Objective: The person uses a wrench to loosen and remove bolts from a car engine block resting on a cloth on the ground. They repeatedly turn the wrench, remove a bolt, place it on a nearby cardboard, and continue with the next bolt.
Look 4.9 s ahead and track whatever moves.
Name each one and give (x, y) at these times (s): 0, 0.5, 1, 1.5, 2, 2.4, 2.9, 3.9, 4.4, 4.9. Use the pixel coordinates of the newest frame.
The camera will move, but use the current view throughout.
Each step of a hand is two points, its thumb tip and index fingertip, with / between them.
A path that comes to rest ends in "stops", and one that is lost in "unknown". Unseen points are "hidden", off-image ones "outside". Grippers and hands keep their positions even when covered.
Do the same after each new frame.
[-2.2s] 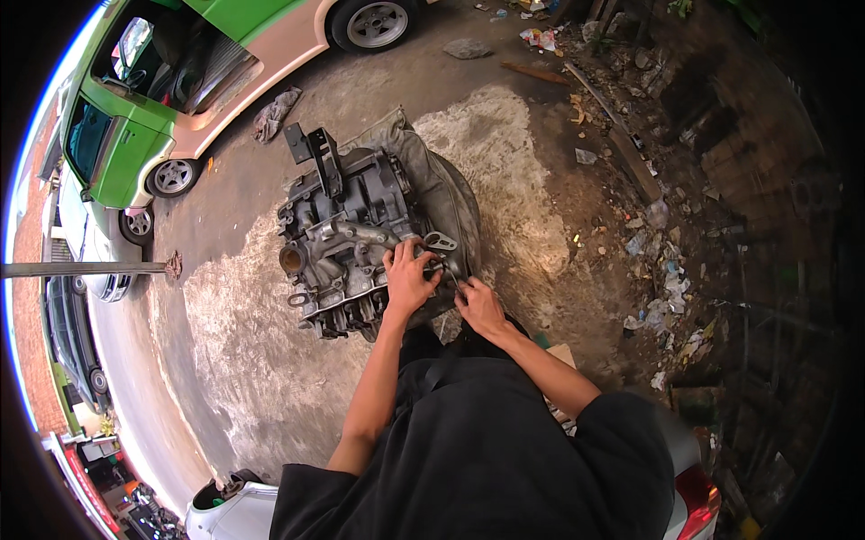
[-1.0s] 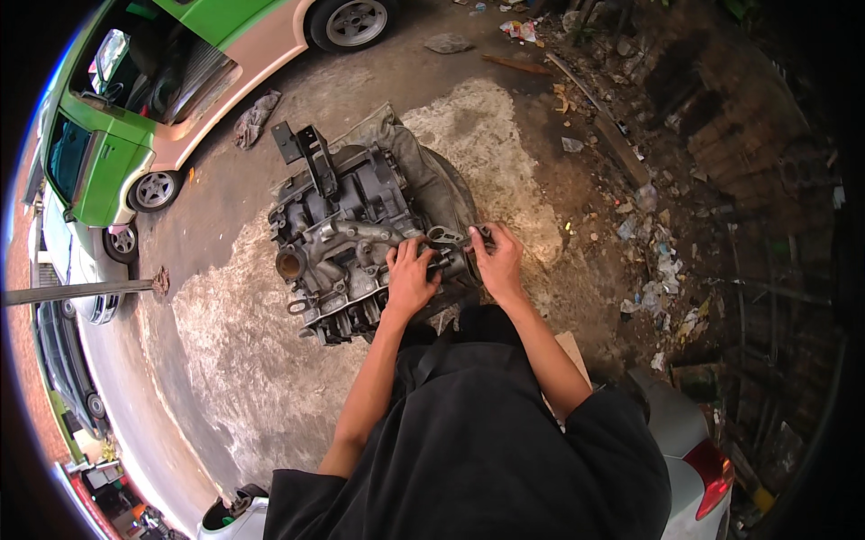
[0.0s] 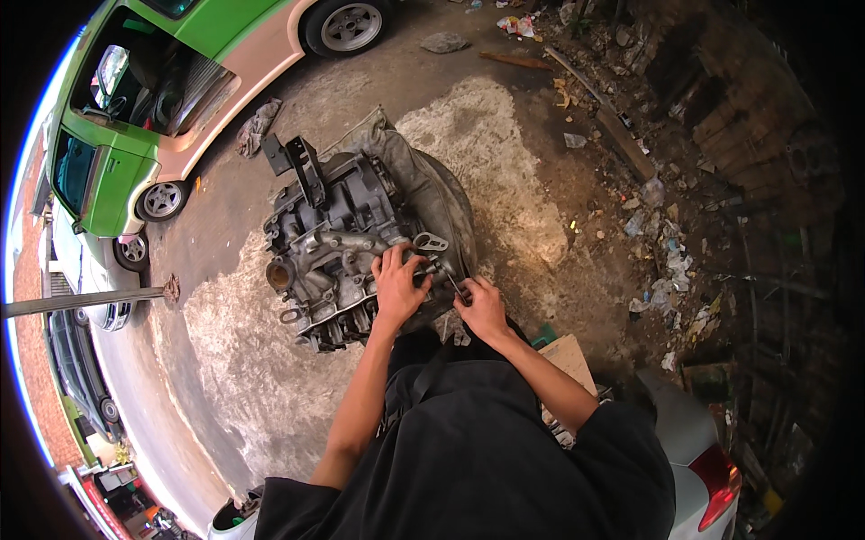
metal wrench: (454, 283) (452, 285) (449, 282) (423, 239) (457, 256) (449, 252) (461, 278) (455, 284) stops
right hand: (456, 297)/(461, 287) (450, 296)/(455, 285) (451, 289)/(450, 276) (417, 236)/(419, 225) (453, 252)/(456, 248) (444, 245)/(449, 240) (467, 290)/(471, 281) (453, 297)/(456, 279) stops

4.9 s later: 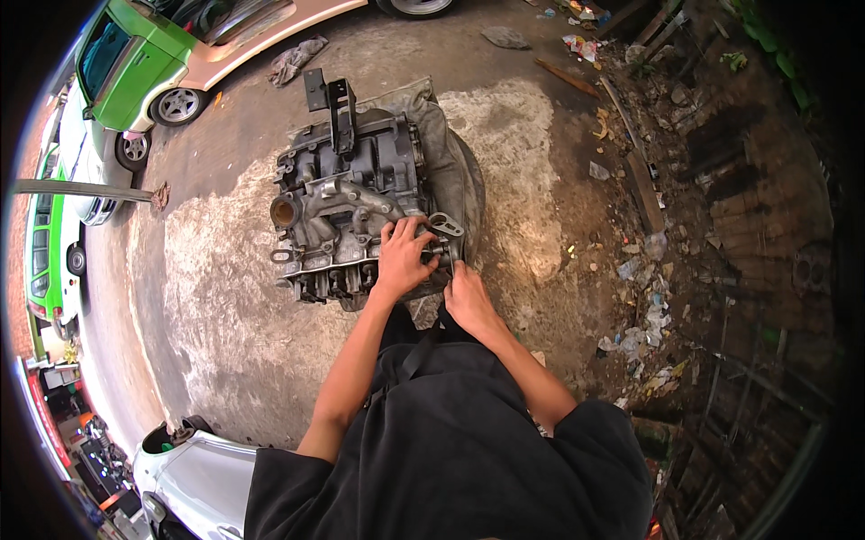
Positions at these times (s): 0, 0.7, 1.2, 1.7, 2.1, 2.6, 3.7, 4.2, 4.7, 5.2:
metal wrench: (451, 269) (457, 249) (457, 228) (477, 253) (470, 268) (459, 272) (453, 274) (455, 241) (464, 233) (461, 234)
right hand: (448, 284)/(454, 268) (447, 246)/(455, 242) (450, 215)/(458, 226) (479, 238)/(470, 243) (468, 270)/(464, 260) (456, 287)/(464, 269) (449, 285)/(457, 272) (446, 235)/(450, 227) (460, 222)/(464, 222) (464, 221)/(470, 221)

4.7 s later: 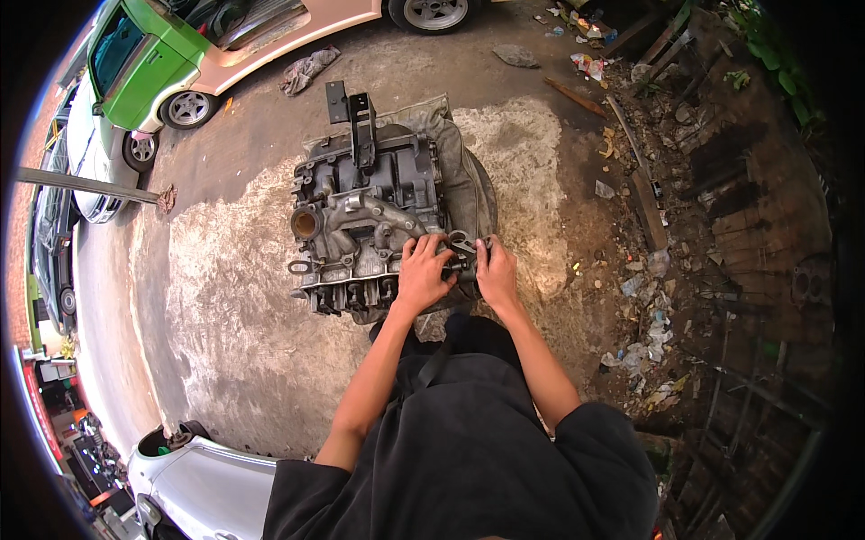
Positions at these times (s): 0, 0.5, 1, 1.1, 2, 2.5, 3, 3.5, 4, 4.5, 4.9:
metal wrench: (480, 250) (477, 251) (483, 281) (481, 286) (465, 290) (470, 291) (462, 234) (499, 238) (485, 278) (473, 287) (469, 285)
right hand: (477, 239)/(480, 240) (481, 239)/(485, 239) (482, 282)/(484, 271) (480, 290)/(483, 277) (462, 311)/(470, 291) (467, 310)/(474, 295) (458, 232)/(460, 223) (495, 225)/(497, 228) (490, 281)/(489, 271) (470, 300)/(475, 288) (464, 302)/(472, 282)

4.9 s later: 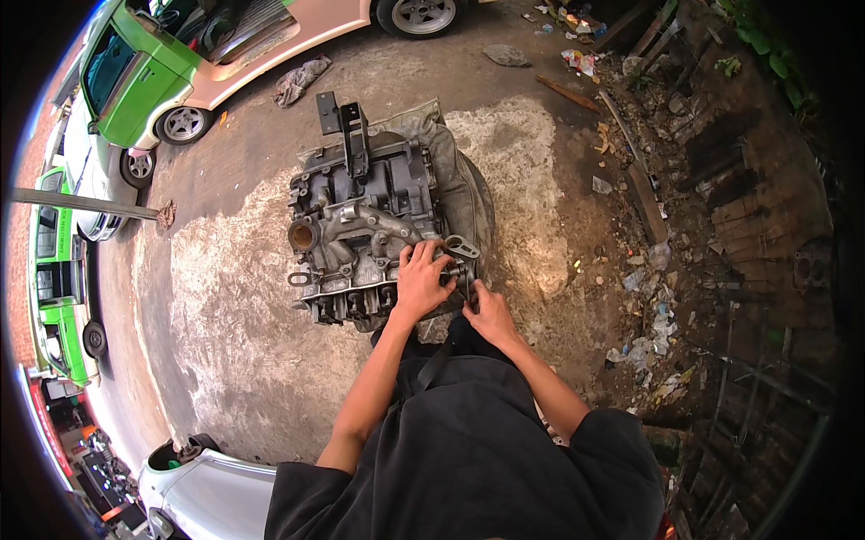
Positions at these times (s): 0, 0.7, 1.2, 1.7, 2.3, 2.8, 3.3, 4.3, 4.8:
metal wrench: (469, 289) (469, 291) (470, 291) (474, 272) (458, 239) (483, 257) (501, 279) (471, 292) (468, 292)
right hand: (465, 305)/(472, 286) (464, 309)/(470, 285) (469, 307)/(474, 286) (468, 268)/(470, 258) (454, 234)/(464, 230) (480, 249)/(488, 255) (497, 272)/(499, 277) (470, 309)/(478, 304) (467, 308)/(476, 302)

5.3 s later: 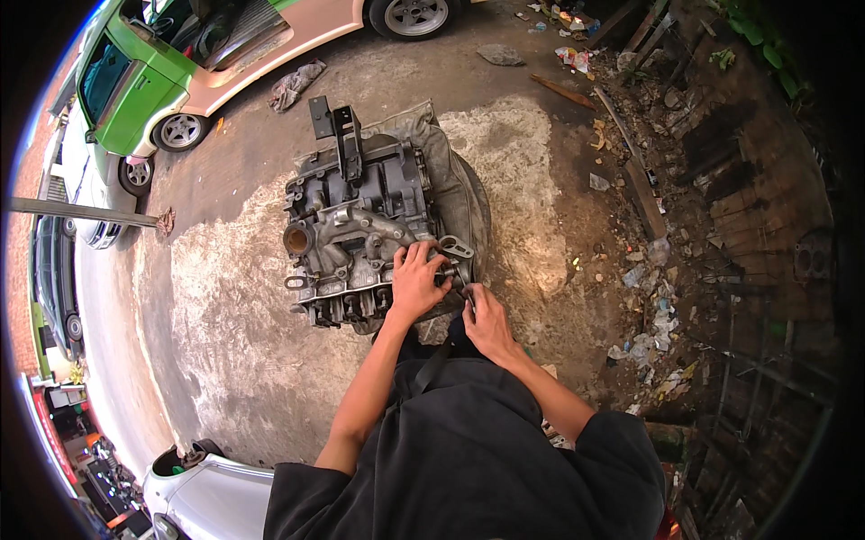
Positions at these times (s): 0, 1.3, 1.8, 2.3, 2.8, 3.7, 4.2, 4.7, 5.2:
metal wrench: (466, 290) (483, 275) (495, 266) (472, 290) (468, 289) (469, 291) (465, 293) (466, 293) (460, 276)
right hand: (467, 302)/(468, 290) (482, 278)/(486, 279) (499, 273)/(502, 275) (475, 305)/(482, 302) (468, 308)/(476, 304) (466, 312)/(469, 289) (462, 315)/(467, 288) (462, 312)/(467, 286) (456, 280)/(456, 266)

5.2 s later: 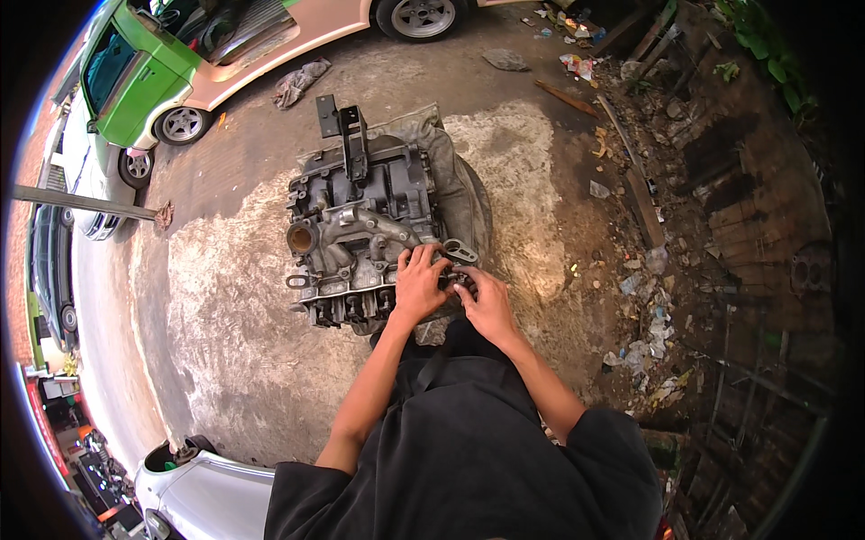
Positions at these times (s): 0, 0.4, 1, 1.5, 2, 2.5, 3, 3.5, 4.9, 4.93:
metal wrench: (462, 279) (455, 245) (501, 257) (483, 290) (470, 295) (465, 295) (464, 295) (469, 290) (486, 286) (486, 286)
right hand: (458, 284)/(459, 269) (449, 240)/(456, 234) (495, 250)/(501, 252) (482, 293)/(488, 292) (469, 308)/(478, 306) (462, 310)/(471, 307) (460, 306)/(465, 300) (466, 293)/(469, 281) (490, 291)/(484, 288) (489, 293)/(485, 292)

